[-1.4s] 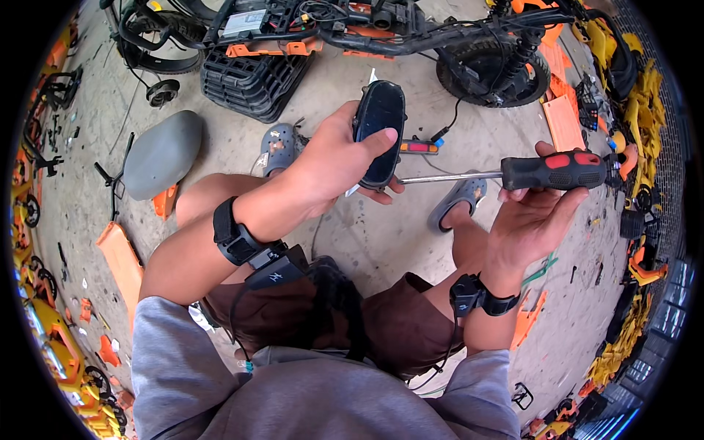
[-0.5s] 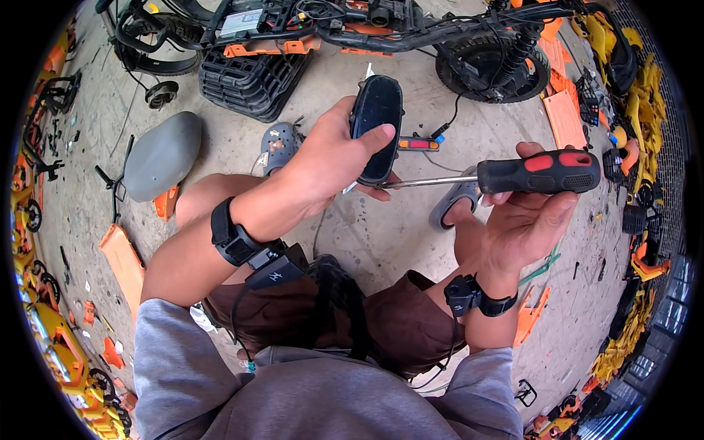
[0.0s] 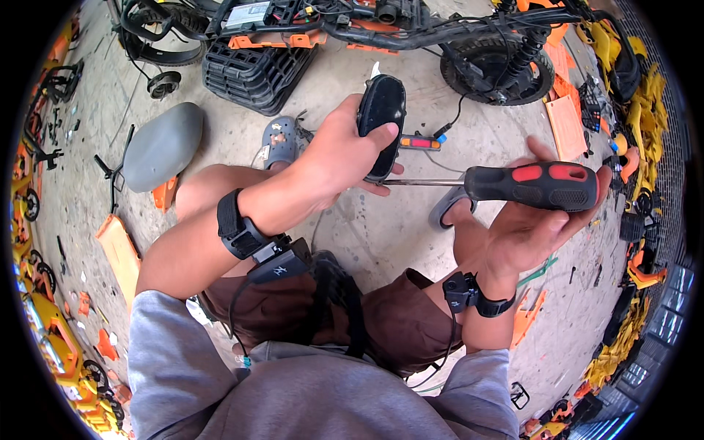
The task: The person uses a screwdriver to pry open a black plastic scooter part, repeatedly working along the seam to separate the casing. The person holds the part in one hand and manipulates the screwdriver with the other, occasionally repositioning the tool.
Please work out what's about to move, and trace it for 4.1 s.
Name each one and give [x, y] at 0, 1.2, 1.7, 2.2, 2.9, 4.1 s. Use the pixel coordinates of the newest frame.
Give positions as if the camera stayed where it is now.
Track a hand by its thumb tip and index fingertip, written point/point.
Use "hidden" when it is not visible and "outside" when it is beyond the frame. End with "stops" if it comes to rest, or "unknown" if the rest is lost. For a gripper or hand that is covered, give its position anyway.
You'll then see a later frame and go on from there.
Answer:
screwdriver with black and red handle: [491, 184] [480, 189] [479, 190] [476, 186] [473, 190] [473, 192]
right hand: [566, 211]/[601, 164] [558, 225]/[594, 188] [545, 222]/[591, 186] [549, 227]/[596, 178] [533, 223]/[585, 190] [535, 224]/[579, 185]

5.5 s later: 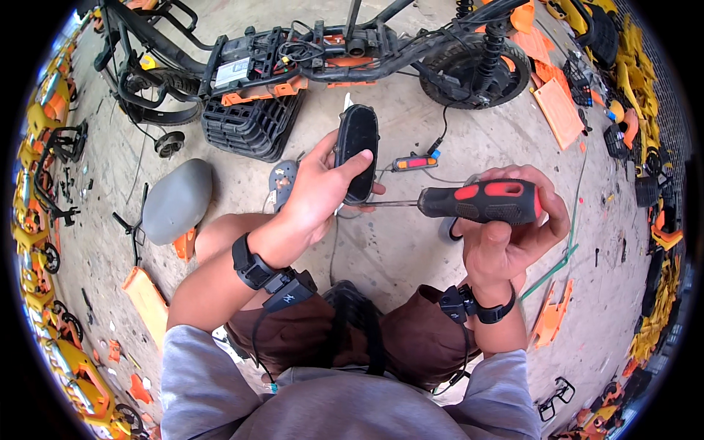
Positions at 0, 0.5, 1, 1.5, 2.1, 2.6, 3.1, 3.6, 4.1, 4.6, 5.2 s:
black oval plastic scooter casing: [357, 151] [359, 155] [357, 154] [355, 156] [358, 156] [319, 166] [323, 136] [348, 136] [369, 131] [365, 131] [355, 125]
screwdriver with black and red handle: [442, 202] [441, 199] [447, 200] [441, 200] [447, 193] [462, 172] [484, 141] [420, 200] [410, 225] [395, 230] [408, 214]
left hand: [370, 153]/[366, 141] [374, 156]/[368, 144] [371, 156]/[365, 144] [369, 156]/[362, 147] [368, 156]/[360, 146] [337, 148]/[335, 131] [331, 115]/[320, 100] [349, 120]/[363, 126] [365, 117]/[372, 120] [363, 118]/[369, 120] [353, 113]/[359, 114]
right hand: [499, 227]/[547, 185] [486, 227]/[533, 177] [487, 217]/[536, 176] [482, 231]/[528, 172] [479, 207]/[518, 161] [455, 193]/[479, 139] [472, 144]/[500, 129] [422, 193]/[439, 182] [414, 220]/[423, 214] [399, 229]/[408, 219] [417, 212]/[427, 204]

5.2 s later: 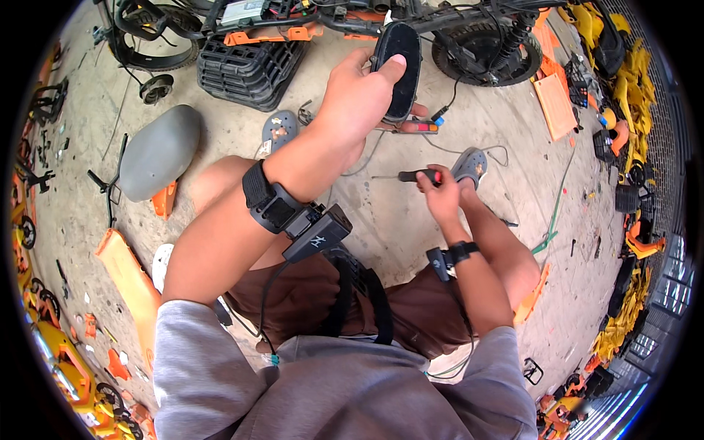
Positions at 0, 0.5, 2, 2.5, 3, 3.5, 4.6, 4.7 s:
black oval plastic scooter casing: [397, 70] [372, 60] [395, 93] stops
screwdriver with black and red handle: [409, 176] [494, 138] [499, 158] [498, 154] [496, 156] [493, 156] [506, 161] [507, 161]
left hand: [404, 56]/[398, 62] [374, 43]/[377, 53] [398, 72]/[403, 90] [402, 72]/[402, 91] [400, 72]/[405, 91] [409, 83]/[406, 91] [420, 105]/[401, 92] [420, 109]/[405, 93]
right hand: [420, 175]/[428, 167] [541, 157]/[534, 143] [551, 182]/[547, 156] [551, 176]/[544, 154] [549, 177]/[544, 153] [546, 173]/[539, 153] [559, 184]/[556, 159] [560, 185]/[556, 159]

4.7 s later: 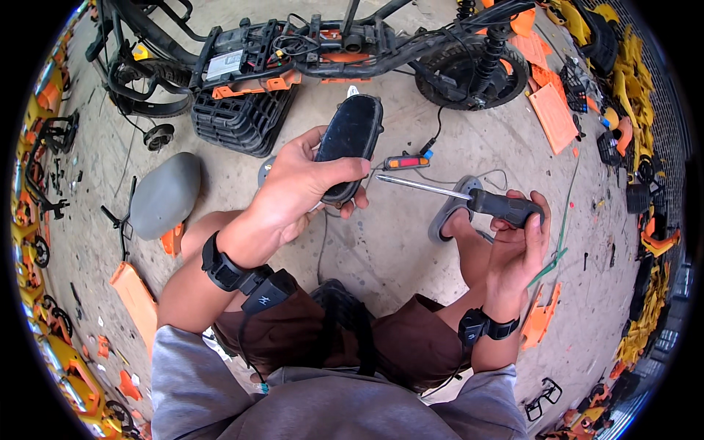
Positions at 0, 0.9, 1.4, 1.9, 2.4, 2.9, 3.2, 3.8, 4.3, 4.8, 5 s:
black oval plastic scooter casing: [349, 147] [356, 152] [358, 152] [367, 163] [362, 168] [354, 177] [342, 187] [340, 187] [332, 188] stops
screwdriver with black and red handle: [479, 200] [478, 208] [472, 210] [453, 176] [440, 130] [450, 120] [461, 54] [465, 50] [464, 46] [474, 88] [481, 73]
left hand: [367, 165]/[359, 146] [370, 163]/[364, 142] [368, 165]/[363, 140] [369, 164]/[375, 158] [362, 164]/[371, 169] [354, 158]/[363, 162] [346, 157]/[367, 165] [345, 157]/[363, 164] [341, 164]/[356, 168] stops
right hand: [539, 220]/[536, 190] [539, 243]/[557, 202] [530, 242]/[554, 201] [486, 171]/[545, 90] [416, 118]/[461, 20] [432, 98]/[469, 25] [448, 85]/[473, 22] [429, 80]/[462, 24] [444, 76]/[473, 33] [460, 86]/[486, 51] [459, 77]/[488, 42]

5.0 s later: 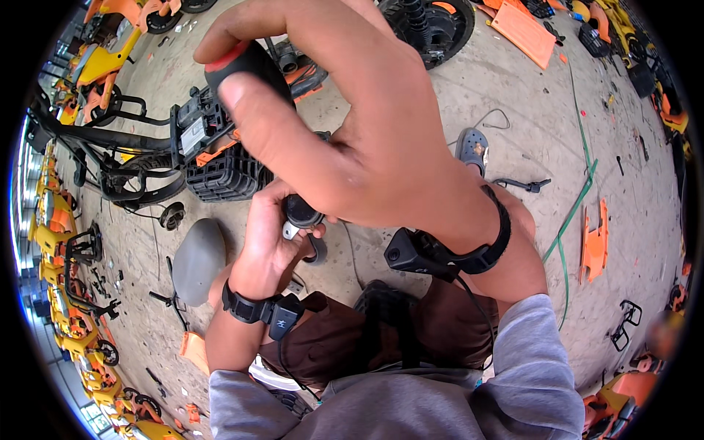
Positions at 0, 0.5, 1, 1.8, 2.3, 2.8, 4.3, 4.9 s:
black oval plastic scooter casing: [301, 209] [299, 211] [302, 204] [299, 196] [297, 207] [300, 197] [316, 170] [317, 167]
screwdriver with black and red handle: [257, 77] [256, 86] [265, 97] [251, 120] [258, 105] [250, 97] [318, 140] [314, 137]
left hand: [299, 182]/[320, 181] [301, 182]/[319, 181] [294, 178]/[313, 173] [289, 178]/[308, 171] [290, 177]/[309, 172] [294, 177]/[308, 174] [310, 175]/[321, 158] [309, 170]/[317, 156]
right hand: [245, 96]/[231, 54] [225, 127]/[223, 80] [236, 120]/[217, 75] [236, 126]/[205, 80] [233, 143]/[201, 88] [245, 131]/[224, 89] [341, 86]/[349, 7] [338, 97]/[340, 8]

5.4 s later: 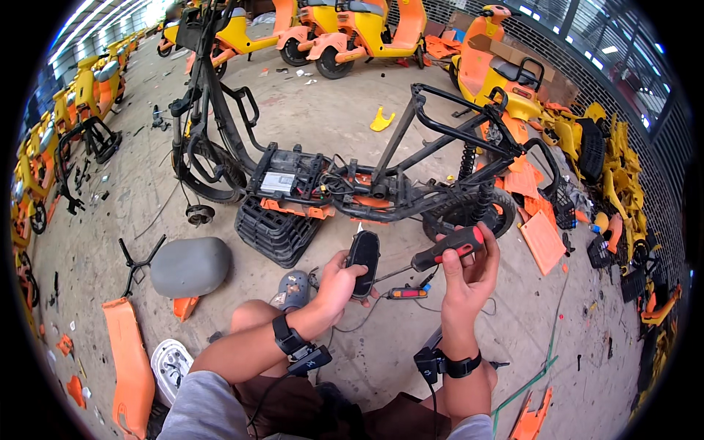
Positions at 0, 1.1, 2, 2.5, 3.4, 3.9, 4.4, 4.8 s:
black oval plastic scooter casing: [362, 263] [357, 257] [362, 257] [361, 258] [351, 252] [376, 272] stops
screwdriver with black and red handle: [424, 261] [409, 346] [390, 365] [387, 368] [445, 320] [457, 314] [444, 316] [439, 316]
left hand: [364, 266]/[363, 258] [383, 262]/[370, 254] [383, 263]/[374, 258] [382, 264]/[375, 257] [359, 249]/[355, 245] [380, 263]/[379, 261] [375, 265]/[372, 257] [375, 268]/[372, 259]
right hand: [447, 252]/[477, 223] [416, 343]/[429, 342] [394, 368]/[401, 372] [389, 371]/[396, 376] [459, 329]/[449, 324] [467, 334]/[460, 320] [454, 334]/[452, 322] [449, 333]/[449, 320]

